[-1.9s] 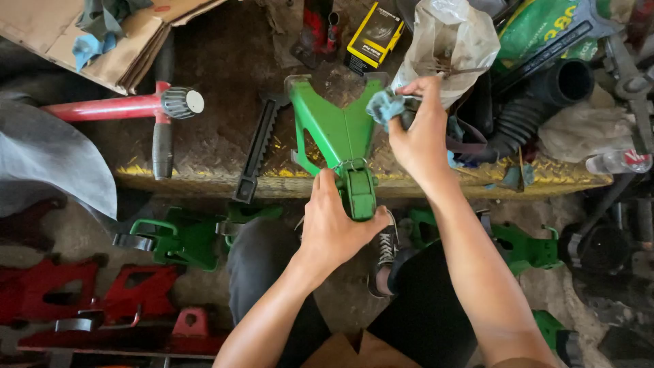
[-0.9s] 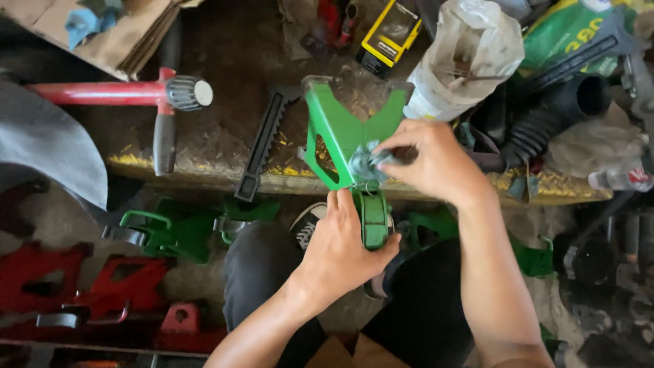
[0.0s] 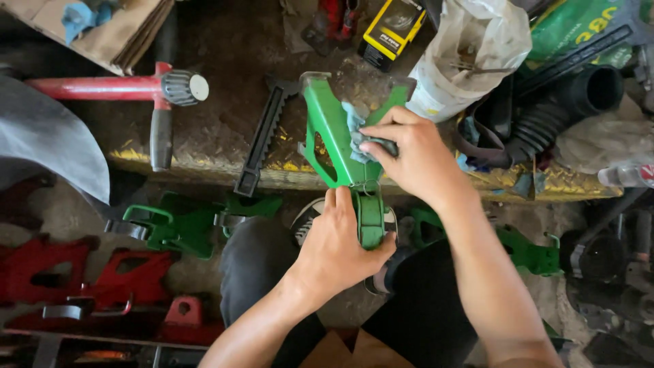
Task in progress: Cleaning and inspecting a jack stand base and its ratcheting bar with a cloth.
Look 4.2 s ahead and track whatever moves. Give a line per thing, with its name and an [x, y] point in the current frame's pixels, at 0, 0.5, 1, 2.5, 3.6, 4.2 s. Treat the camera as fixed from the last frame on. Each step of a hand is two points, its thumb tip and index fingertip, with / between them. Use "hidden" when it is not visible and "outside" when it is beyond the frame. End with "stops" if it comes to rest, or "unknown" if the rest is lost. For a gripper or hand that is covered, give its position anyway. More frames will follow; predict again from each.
green jack stand base: [349, 146] [354, 151] [349, 147] [342, 158] [350, 147] [352, 148]
light blue wiping cloth: [358, 133] [372, 100] [362, 139] [314, 126] [395, 105] [398, 89]
left hand: [390, 236]/[350, 194] [388, 231]/[347, 185] [390, 230]/[350, 185] [392, 222]/[348, 191] [404, 231]/[349, 178] [403, 244]/[349, 179]
right hand: [363, 151]/[362, 131] [389, 110]/[391, 105] [375, 155]/[383, 149] [327, 148]/[326, 135] [398, 133]/[398, 127] [400, 107]/[402, 104]

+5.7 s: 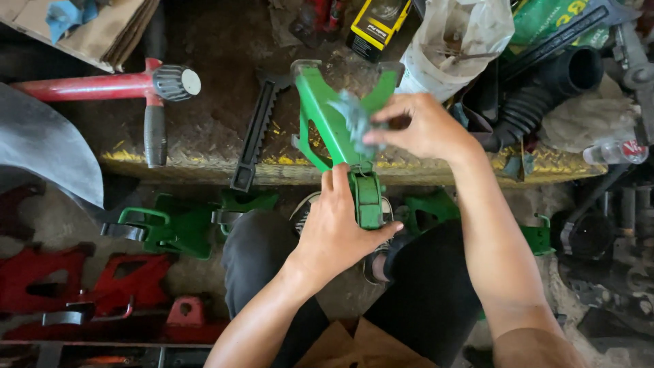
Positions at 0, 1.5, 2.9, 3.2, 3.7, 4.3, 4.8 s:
light blue wiping cloth: [354, 121] [336, 99] [353, 143] [378, 115] [382, 88] [393, 89] [392, 96]
right hand: [369, 148]/[368, 129] [329, 113]/[340, 99] [355, 149]/[353, 133] [380, 119]/[385, 99] [386, 95]/[392, 75] [393, 93]/[399, 86] [393, 96]/[396, 92]

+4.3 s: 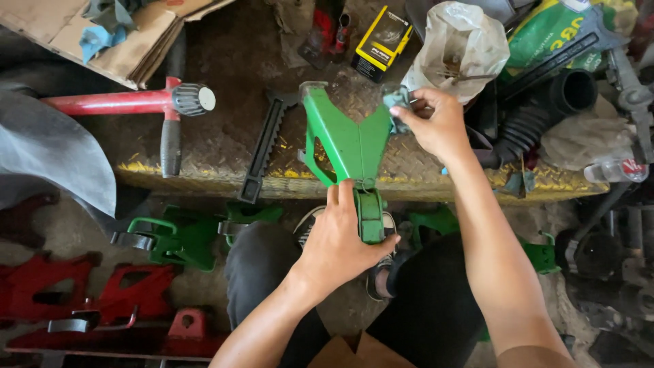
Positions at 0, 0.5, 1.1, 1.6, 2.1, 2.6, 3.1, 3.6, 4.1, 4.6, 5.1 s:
green jack stand base: [353, 149] [346, 144] [348, 142] [346, 134] [340, 152] [349, 137] [356, 114] [363, 118] [370, 100] [366, 131] [366, 140]
light blue wiping cloth: [396, 104] [396, 111] [378, 154] [336, 162] [297, 98] [377, 96] [376, 108] [374, 107] hidden hidden hidden
left hand: [394, 240]/[351, 177] [389, 233]/[348, 170] [392, 231]/[350, 174] [390, 235]/[345, 173] [391, 231]/[346, 176] [400, 227]/[353, 165] [385, 138]/[349, 104] [384, 74]/[352, 72] [405, 138]/[367, 68] [398, 118]/[369, 78] [400, 112]/[366, 72]
right hand: [397, 108]/[402, 102] [396, 111]/[399, 108] [380, 159]/[386, 146] [345, 168]/[332, 154] [309, 103]/[300, 92] [378, 105]/[387, 86] [374, 114]/[383, 103] [363, 110]/[360, 107] [362, 115]/[375, 95] [375, 115]/[372, 116] [377, 108]/[366, 114]

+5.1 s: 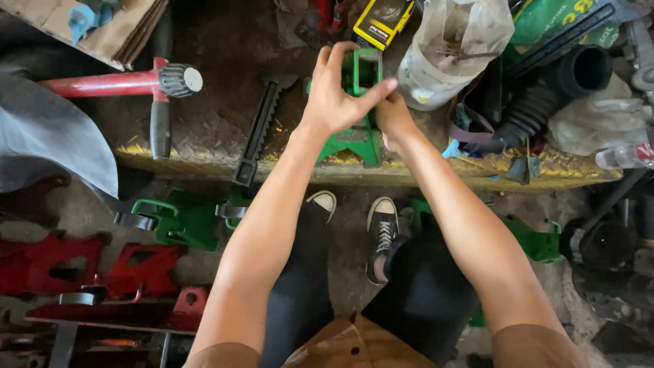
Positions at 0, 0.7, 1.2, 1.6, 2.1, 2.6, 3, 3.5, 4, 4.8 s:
green jack stand base: [356, 118] [354, 102] stops
black toothed ratchet bar: [261, 129] [265, 100] [264, 89] [270, 94] [401, 101] [424, 120] [417, 105] [425, 102] [423, 94] [404, 90]
light blue wiping cloth: hidden [381, 95] [388, 108] [418, 73] [466, 42] [471, 61] [489, 53] [512, 54] [477, 81] [438, 103]
left hand: [391, 88]/[356, 46] [271, 111]/[233, 102] [269, 108]/[249, 103] [255, 59]/[282, 67] [394, 97]/[401, 93] [420, 113]/[425, 102] [405, 113]/[418, 93] [416, 127]/[423, 96] [412, 125]/[419, 92] [392, 115]/[397, 85]
right hand: [376, 88]/[364, 95] [387, 100]/[389, 86] [389, 111]/[396, 91] [422, 78]/[427, 58] [456, 91]/[458, 63] [450, 98]/[439, 83] [466, 94]/[471, 68] [472, 98]/[482, 78] [456, 93]/[471, 75] [429, 104]/[439, 98]

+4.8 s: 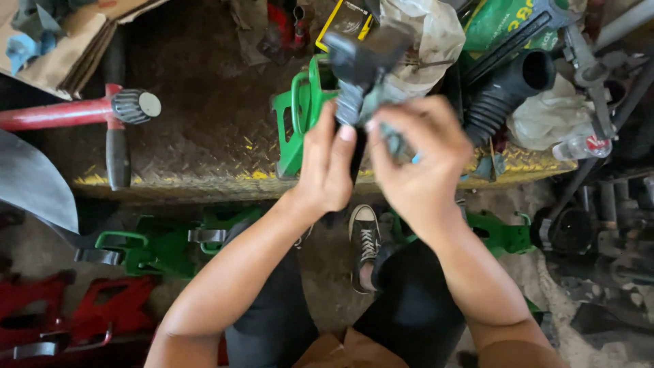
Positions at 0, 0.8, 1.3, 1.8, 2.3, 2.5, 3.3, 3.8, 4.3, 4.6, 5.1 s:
black toothed ratchet bar: [354, 104] [267, 134] [277, 128] [273, 136] [253, 119] [250, 105] [241, 110] [271, 111] [284, 108] [321, 118] [324, 126]
light blue wiping cloth: [388, 114] [319, 180] [307, 235] [297, 228] [292, 221] [295, 209] [314, 198] [319, 207] [323, 226] [336, 236] [336, 241]
left hand: [348, 128]/[350, 97] [223, 74]/[261, 80] [237, 74]/[277, 84] [227, 94]/[269, 81] [203, 91]/[251, 95] [209, 93]/[266, 105] [187, 118]/[248, 93] [202, 113]/[283, 96] [281, 108]/[244, 51] [293, 139]/[305, 78] [288, 157]/[313, 84]
right hand: [381, 115]/[388, 110] [329, 190]/[335, 176] [307, 248]/[304, 229] [299, 253]/[283, 254] [303, 248]/[286, 239] [305, 232]/[280, 220] [314, 203]/[308, 187] [329, 212]/[321, 199] [336, 234]/[308, 223] [341, 238]/[319, 220] [347, 238]/[326, 226]

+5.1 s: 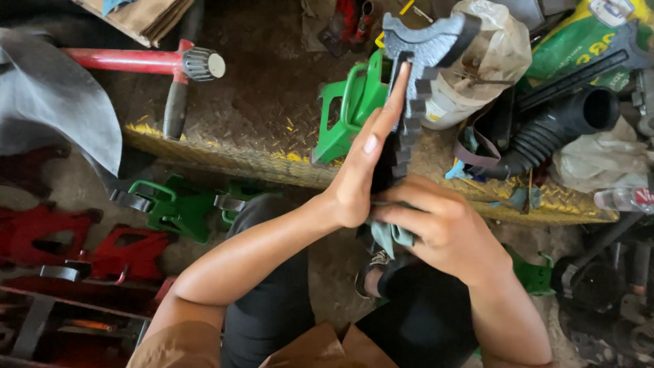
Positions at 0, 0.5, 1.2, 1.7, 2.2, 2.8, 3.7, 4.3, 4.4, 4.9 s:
green jack stand base: [349, 112] [349, 112] [349, 112] [349, 112] [349, 112] [349, 112] [349, 112] [377, 114] [382, 112] [375, 111]
black toothed ratchet bar: [407, 118] [437, 131] [415, 139] [352, 60] [371, 47] [397, 31] [536, 22] [519, 16] [515, 10] outside
light blue wiping cloth: [388, 231] [427, 191] [436, 136] [419, 117] [421, 124] stops
left hand: [372, 137]/[401, 78] [400, 196]/[423, 104] [377, 166]/[426, 95] [370, 51]/outside unknown
right hand: [391, 234]/[375, 216] [414, 178]/[413, 160] [443, 143]/[439, 131] [414, 125]/[416, 110] [377, 153]/[379, 147] [464, 129]/[407, 128] outside outside outside outside

